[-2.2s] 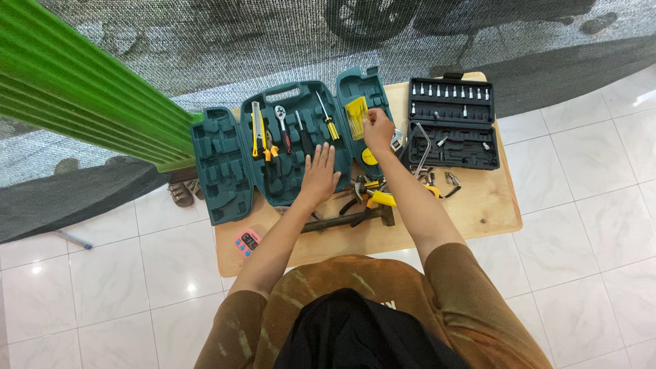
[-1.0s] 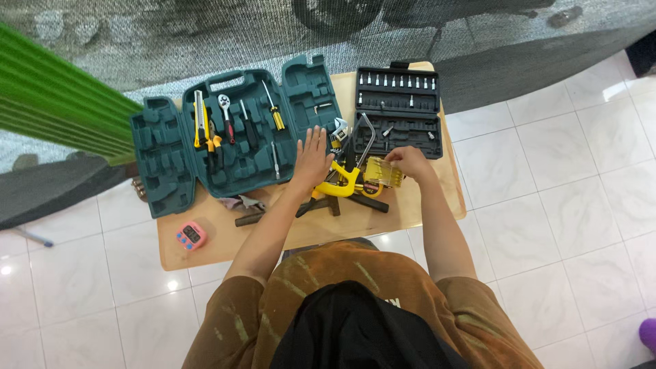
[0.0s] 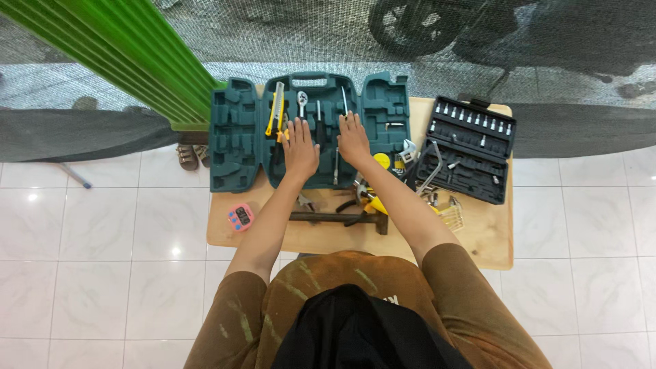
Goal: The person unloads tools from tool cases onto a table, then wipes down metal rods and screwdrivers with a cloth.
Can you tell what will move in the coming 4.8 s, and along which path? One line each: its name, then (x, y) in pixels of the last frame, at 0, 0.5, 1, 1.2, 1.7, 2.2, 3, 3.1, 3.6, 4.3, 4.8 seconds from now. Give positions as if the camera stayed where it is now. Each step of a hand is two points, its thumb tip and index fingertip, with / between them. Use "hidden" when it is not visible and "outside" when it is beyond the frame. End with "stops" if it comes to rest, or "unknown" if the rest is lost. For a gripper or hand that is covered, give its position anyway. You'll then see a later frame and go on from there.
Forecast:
yellow utility knife: (276, 109) (276, 109) (279, 104) (277, 106) (277, 113) (318, 148) (339, 201) (340, 204) (338, 207) (332, 204) (329, 203)
ratchet wrench with red and black handle: (302, 107) (302, 107) (305, 113) (304, 117) (309, 138) (338, 170) (351, 231) (351, 231) (352, 224) (348, 215) (348, 215)
yellow-handled screwdriver: (345, 105) (345, 105) (345, 105) (345, 105) (345, 105) (345, 105) (345, 105) (345, 105) (345, 105) (345, 105) (355, 116)
left hand: (317, 147)/(303, 121) (295, 135)/(285, 116) (296, 134)/(290, 123) (293, 135)/(279, 115) (284, 131)/(277, 117) (316, 174)/(314, 156) (327, 217)/(331, 203) (326, 218)/(330, 204) (318, 214)/(322, 205) (315, 201)/(318, 197) (306, 151)/(289, 141)
right hand: (340, 137)/(343, 115) (303, 137)/(306, 119) (307, 137)/(308, 115) (304, 133)/(315, 117) (311, 157)/(311, 142) (348, 196)/(342, 176) (374, 236)/(361, 227) (373, 237)/(361, 227) (370, 227)/(367, 221) (360, 190)/(356, 185) (349, 141)/(351, 123)

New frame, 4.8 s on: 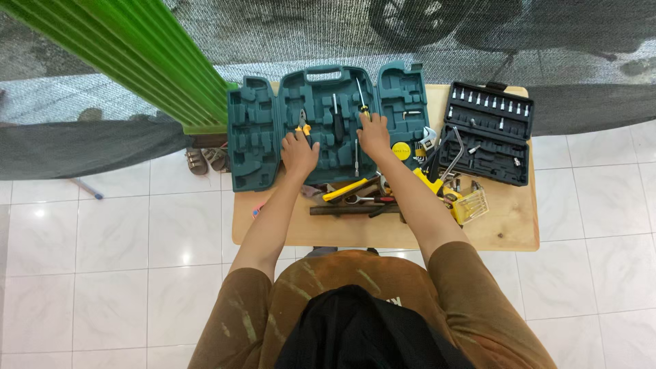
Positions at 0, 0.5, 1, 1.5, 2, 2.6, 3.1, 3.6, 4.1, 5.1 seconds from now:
orange and black pliers: (303, 130) (305, 131) (353, 145) (441, 196) (451, 205) (454, 215) (457, 215) (474, 199) stops
yellow-handled screwdriver: (364, 108) (367, 121) (419, 150) (485, 219) (494, 207) (508, 204) stops
pink digital timer: (257, 211) (257, 211) (257, 211) (257, 211) (257, 211) (257, 211) (257, 211) (257, 211) (257, 211) (289, 188)
black socket set case: (487, 133) (487, 133) (487, 133) (487, 133) (487, 133) (487, 133) (488, 138) (492, 132) (484, 135) (502, 123)
left hand: (317, 145)/(300, 136) (314, 140)/(305, 139) (357, 161)/(352, 164) (433, 218)/(429, 205) (439, 221)/(438, 212) (432, 227)/(433, 217) (431, 227)/(432, 217) (464, 209)/(459, 200) (469, 190)/(469, 180) (291, 201)/(285, 184)
right hand: (359, 133)/(361, 114) (367, 135)/(370, 123) (415, 169)/(424, 154) (490, 229)/(487, 218) (503, 201)/(504, 196) (501, 189)/(510, 180) (498, 189)/(507, 182) (530, 172)/(534, 162) (523, 151)/(533, 145) (316, 213)/(315, 191)

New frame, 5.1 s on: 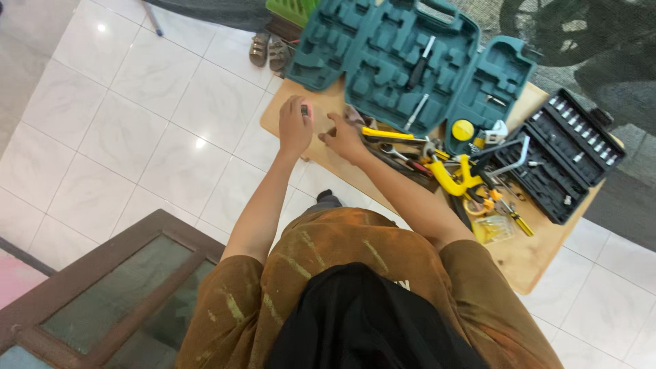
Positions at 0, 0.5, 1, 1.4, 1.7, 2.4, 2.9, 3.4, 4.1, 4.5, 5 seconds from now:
pink digital timer: (305, 113) (299, 124) (298, 128) (297, 128) (297, 129) (297, 124) (315, 111) (340, 107) (365, 105) (293, 113) (296, 113)
left hand: (303, 117)/(303, 97) (281, 117)/(284, 116) (279, 117)/(284, 121) (281, 117)/(285, 123) (280, 121)/(289, 121) (301, 129)/(285, 103) (313, 128)/(309, 88) (343, 125)/(343, 84) (371, 124)/(370, 83) (316, 121)/(297, 108) (320, 118)/(279, 100)
right hand: (322, 139)/(329, 119) (301, 136)/(299, 116) (297, 135)/(294, 115) (297, 133)/(292, 112) (303, 135)/(297, 121) (301, 125)/(298, 114) (311, 99)/(317, 99) (344, 96)/(348, 90) (403, 98)/(410, 76) (416, 100)/(419, 84) (441, 107)/(444, 93)

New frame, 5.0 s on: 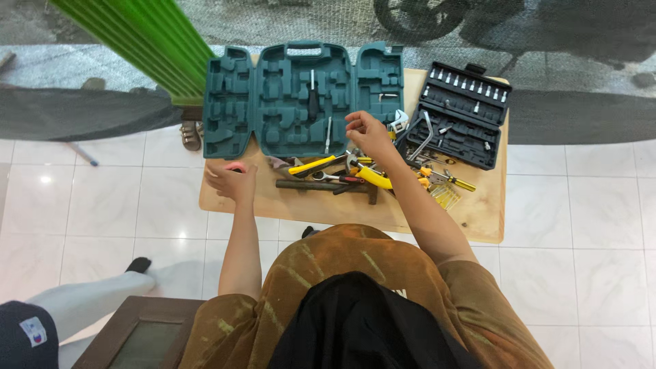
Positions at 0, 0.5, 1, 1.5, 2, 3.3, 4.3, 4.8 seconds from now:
black socket set case: (459, 114) (459, 114) (462, 114) (466, 120) (464, 119) (470, 117) (473, 113) (486, 105)
left hand: (254, 168)/(210, 163) (373, 128)/(352, 92) (437, 126)/(434, 96) (446, 120)/(427, 111) (442, 120)/(418, 115) (426, 130)/(420, 121) (430, 120)/(421, 113) (422, 110)/(422, 103)
right hand: (349, 133)/(348, 121) (438, 130)/(443, 118) (497, 143)/(512, 136) (507, 139)/(507, 139) (502, 142)/(501, 142) (505, 141)/(506, 132) (509, 133)/(509, 128) (521, 128)/(521, 123)

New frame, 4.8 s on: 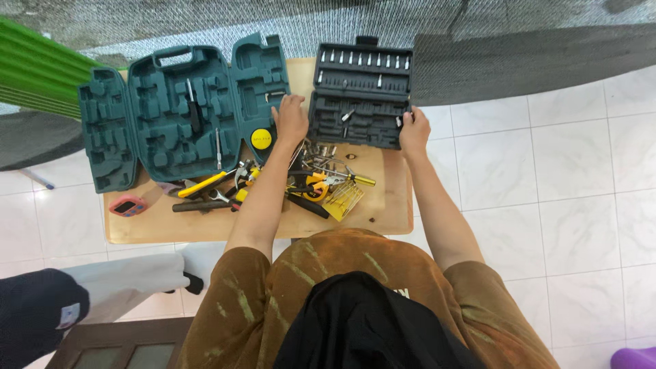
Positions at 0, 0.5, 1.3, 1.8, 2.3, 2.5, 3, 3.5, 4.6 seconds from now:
left hand: (300, 108)/(300, 99) (304, 129)/(308, 113) (329, 129)/(314, 101) (323, 121)/(319, 88) (317, 134)/(305, 99) (312, 131)/(309, 101) (310, 136)/(311, 113) (303, 137)/(303, 113) (307, 139)/(304, 113)
right hand: (408, 113)/(410, 107) (409, 106)/(411, 98) (391, 121)/(414, 111) (409, 116)/(421, 110) (366, 95)/(366, 75) (364, 91)/(364, 84) (351, 131)/(353, 123) (389, 113)/(397, 99) (382, 120)/(390, 110)

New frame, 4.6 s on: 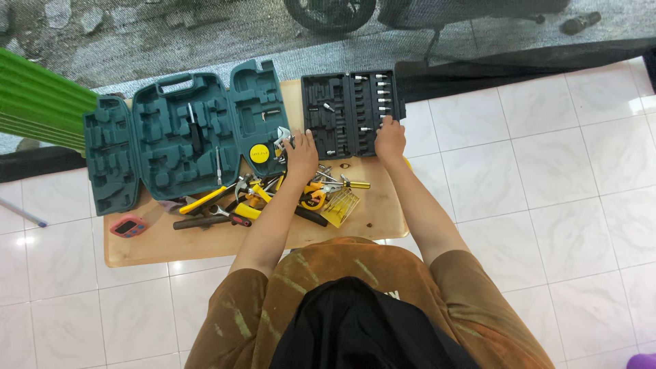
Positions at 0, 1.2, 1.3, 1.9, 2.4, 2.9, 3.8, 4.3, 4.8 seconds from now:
left hand: (310, 153)/(306, 129) (312, 150)/(308, 128) (312, 153)/(308, 130) (312, 150)/(309, 127) (313, 151)/(309, 127) (313, 152)/(310, 128) (336, 114)/(339, 104) (341, 148)/(340, 140) (332, 154)/(336, 141)
right hand: (378, 131)/(385, 122) (333, 165)/(329, 158) (349, 146)/(347, 138) (383, 94)/(389, 76) (376, 87)/(389, 72) (379, 84)/(384, 84) (371, 132)/(369, 125) (367, 129)/(373, 120) (372, 121)/(379, 124)

